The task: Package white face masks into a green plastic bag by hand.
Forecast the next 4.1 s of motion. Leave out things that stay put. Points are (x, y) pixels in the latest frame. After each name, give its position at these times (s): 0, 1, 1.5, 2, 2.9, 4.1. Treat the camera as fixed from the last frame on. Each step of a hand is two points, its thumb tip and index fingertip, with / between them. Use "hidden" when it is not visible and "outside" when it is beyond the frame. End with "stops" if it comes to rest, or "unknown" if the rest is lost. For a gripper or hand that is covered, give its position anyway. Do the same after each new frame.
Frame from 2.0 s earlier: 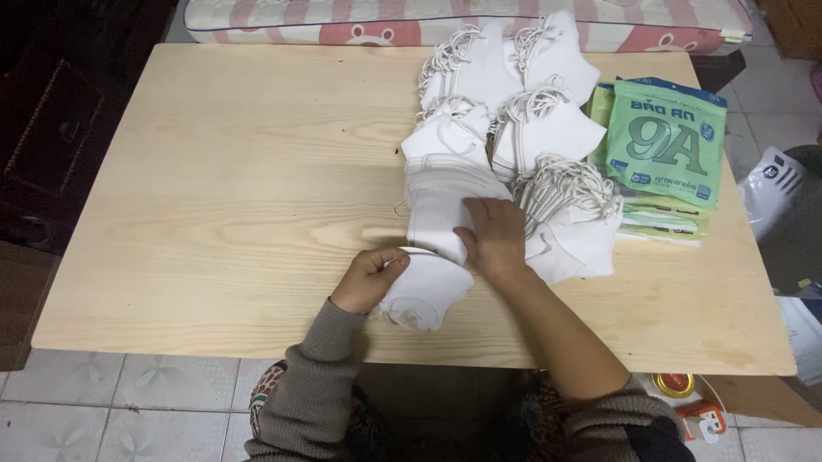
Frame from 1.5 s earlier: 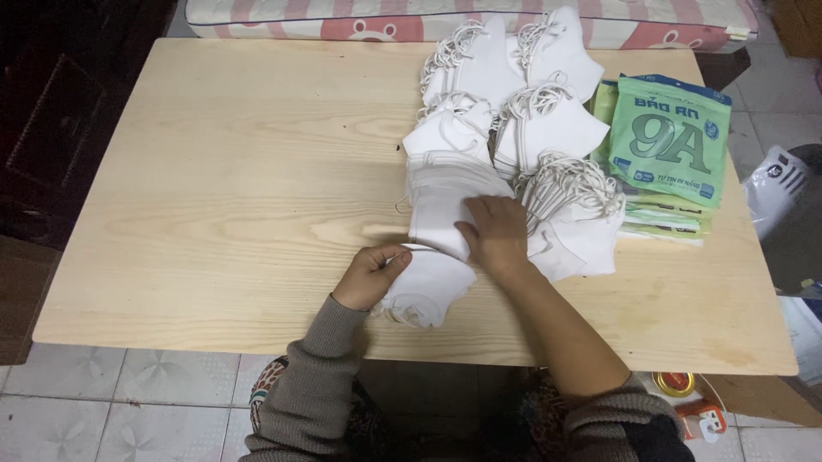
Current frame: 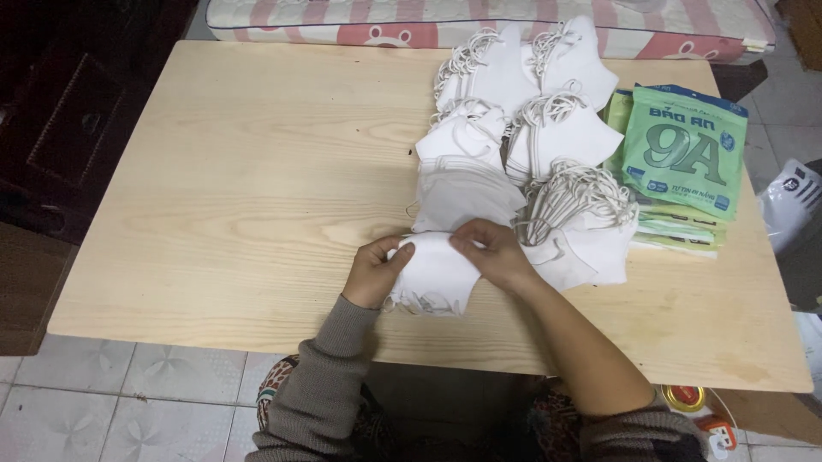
stack of white face masks: (433, 275) (453, 283) (438, 269) (445, 280) (430, 254) (434, 263)
white face mask: hidden hidden (500, 202) (449, 278) hidden hidden
left hand: (413, 244)/(416, 244) (428, 258)/(434, 250) (410, 247)/(418, 242) (420, 248)/(428, 247) (414, 249)/(423, 240) (421, 241)/(421, 232)
right hand: (452, 240)/(454, 235) (464, 242)/(467, 212) (533, 195)/(538, 185) (442, 260)/(446, 248) (469, 224)/(470, 210) (454, 249)/(455, 239)

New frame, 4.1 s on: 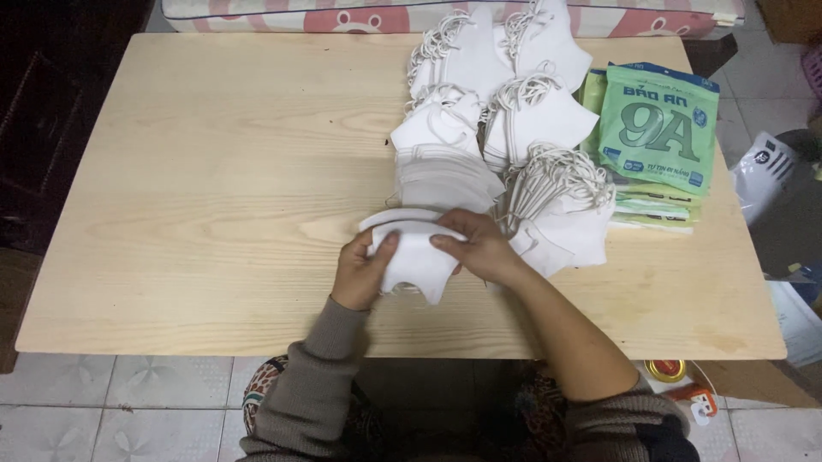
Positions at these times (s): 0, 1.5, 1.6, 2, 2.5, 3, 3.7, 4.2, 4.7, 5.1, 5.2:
stack of white face masks: (414, 255) (435, 236) (433, 238) (429, 241) (362, 218) (361, 217) (365, 221) (370, 226) (354, 218) (376, 238) (387, 246)
white face mask: hidden hidden hidden hidden hidden hidden (437, 216) (437, 216) (441, 213) (443, 228) (424, 245)
left hand: (399, 233)/(398, 225) (393, 212)/(405, 202) (387, 213)/(400, 206) (405, 215)/(410, 204) (327, 213)/(332, 199) (322, 211)/(330, 202) (323, 212)/(334, 202) (340, 213)/(350, 201) (326, 214)/(331, 199) (354, 222)/(368, 209) (362, 220)/(378, 208)
right hand: (433, 240)/(434, 229) (460, 222)/(463, 219) (459, 223)/(461, 219) (453, 218)/(458, 217) (432, 242)/(444, 203) (463, 208)/(476, 180) (462, 212)/(462, 189) (462, 209)/(461, 188) (467, 214)/(470, 195) (464, 217)/(465, 204) (440, 236)/(442, 227)

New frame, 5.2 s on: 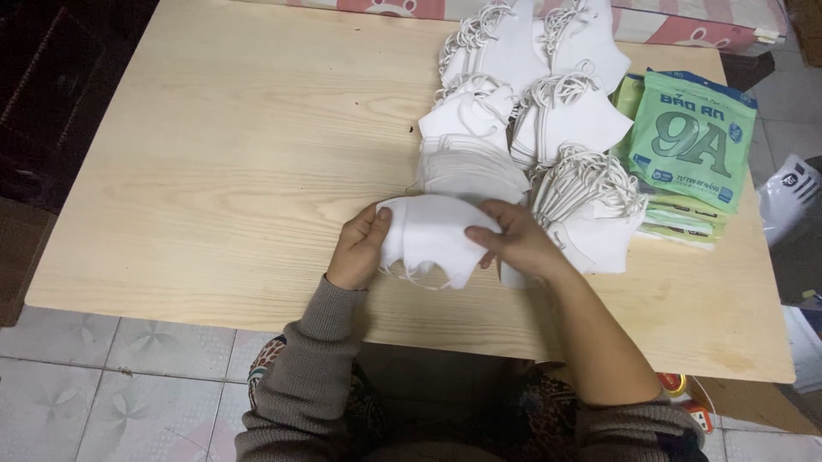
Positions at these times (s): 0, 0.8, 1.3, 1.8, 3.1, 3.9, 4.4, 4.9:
stack of white face masks: (408, 235) (395, 217) (378, 208) (409, 235) (387, 214) (390, 213) (433, 249) (429, 245)
white face mask: hidden (460, 210) (459, 214) (444, 242) hidden hidden hidden hidden
white face mask: hidden hidden hidden hidden (463, 213) (472, 216) (440, 251) hidden
left hand: (385, 206)/(402, 196) (365, 202)/(374, 187) (340, 197)/(347, 178) (385, 204)/(399, 190) (342, 196)/(350, 184) (357, 197)/(360, 181) (405, 211)/(420, 203) (414, 214)/(422, 202)
right hand: (464, 230)/(465, 221) (475, 209)/(485, 184) (481, 202)/(485, 195) (466, 221)/(472, 213) (490, 200)/(491, 191) (505, 190)/(506, 182) (446, 219)/(452, 219) (454, 212)/(459, 209)

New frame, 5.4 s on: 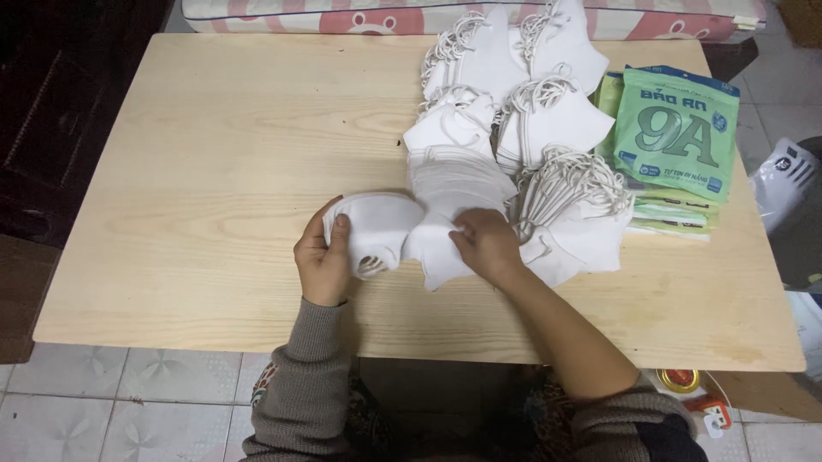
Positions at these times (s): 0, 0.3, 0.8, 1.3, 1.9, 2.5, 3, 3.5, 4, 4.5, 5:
stack of white face masks: (374, 230) (377, 228) (426, 263) (432, 266) (420, 260) (404, 256) (427, 269) (426, 269) stops
white face mask: hidden hidden hidden hidden (452, 214) (458, 222) (429, 266) hidden hidden hidden hidden
white face mask: hidden hidden hidden hidden hidden hidden hidden (450, 208) (495, 188) (425, 263) hidden
left hand: (342, 218)/(339, 199) (343, 220)/(341, 200) (402, 232)/(410, 217) (410, 242)/(413, 220) (392, 242)/(414, 237) (380, 241)/(398, 230) (406, 242)/(408, 237) (401, 241)/(408, 235) (399, 240)/(405, 236) (394, 225)/(405, 234) (402, 242)/(407, 228)
right hand: (453, 234)/(456, 222) (472, 228)/(466, 221) (454, 235)/(449, 232) (451, 231)/(448, 225) (469, 209)/(473, 206) (481, 208)/(489, 196) (453, 215)/(457, 199) (488, 196)/(487, 195) (535, 180)/(541, 174) (446, 236)/(449, 230) (464, 224)/(475, 198)

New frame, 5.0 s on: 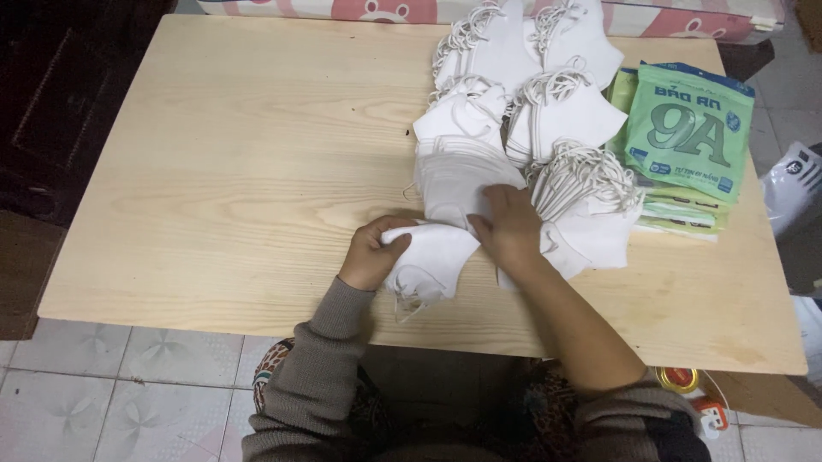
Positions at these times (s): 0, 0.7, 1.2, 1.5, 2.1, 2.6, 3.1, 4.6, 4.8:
stack of white face masks: (428, 261) (420, 270) (423, 257) (425, 254) (429, 264) (431, 270) (430, 267) (449, 265) (441, 264)
white face mask: (456, 195) (470, 187) (427, 253) hidden hidden hidden hidden hidden hidden
white face mask: hidden hidden hidden (467, 187) (458, 208) (436, 261) hidden hidden hidden
left hand: (411, 233)/(417, 219) (404, 248)/(415, 242) (396, 211)/(409, 225) (407, 226)/(407, 223) (413, 229)/(417, 231) (409, 210)/(426, 236) (417, 235)/(416, 225) (399, 209)/(443, 209) (439, 247)/(442, 235)
right hand: (473, 217)/(486, 191) (508, 184)/(515, 180) (449, 236)/(454, 228) (458, 219)/(463, 215) (481, 199)/(485, 196) (454, 240)/(453, 229) (472, 285)/(447, 246) (462, 274)/(457, 250) (461, 256)/(443, 246)

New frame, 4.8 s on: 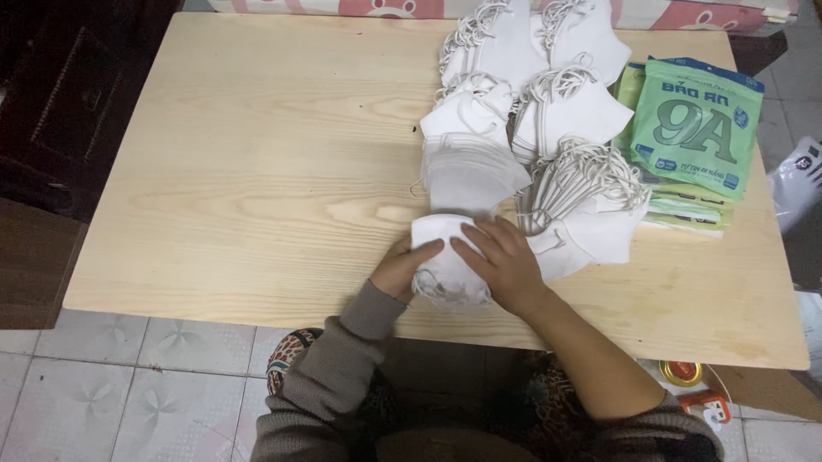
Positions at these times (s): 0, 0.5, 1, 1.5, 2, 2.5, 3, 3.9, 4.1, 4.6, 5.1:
stack of white face masks: (447, 258) (442, 255) (414, 256) (429, 270) (433, 273) stops
left hand: (445, 241)/(448, 230) (438, 240)/(429, 212) (388, 211)/(410, 212) (411, 211)/(426, 217) (420, 214)/(442, 222) (420, 210)/(444, 209) stops
right hand: (467, 251)/(448, 241) (452, 262)/(450, 243) (411, 286)/(415, 253) (445, 269)/(440, 249) (445, 271)/(443, 244) (461, 260)/(447, 245) (450, 265)/(450, 225) (444, 273)/(444, 239) (447, 273)/(446, 239) (448, 267)/(448, 237) (442, 278)/(445, 247)

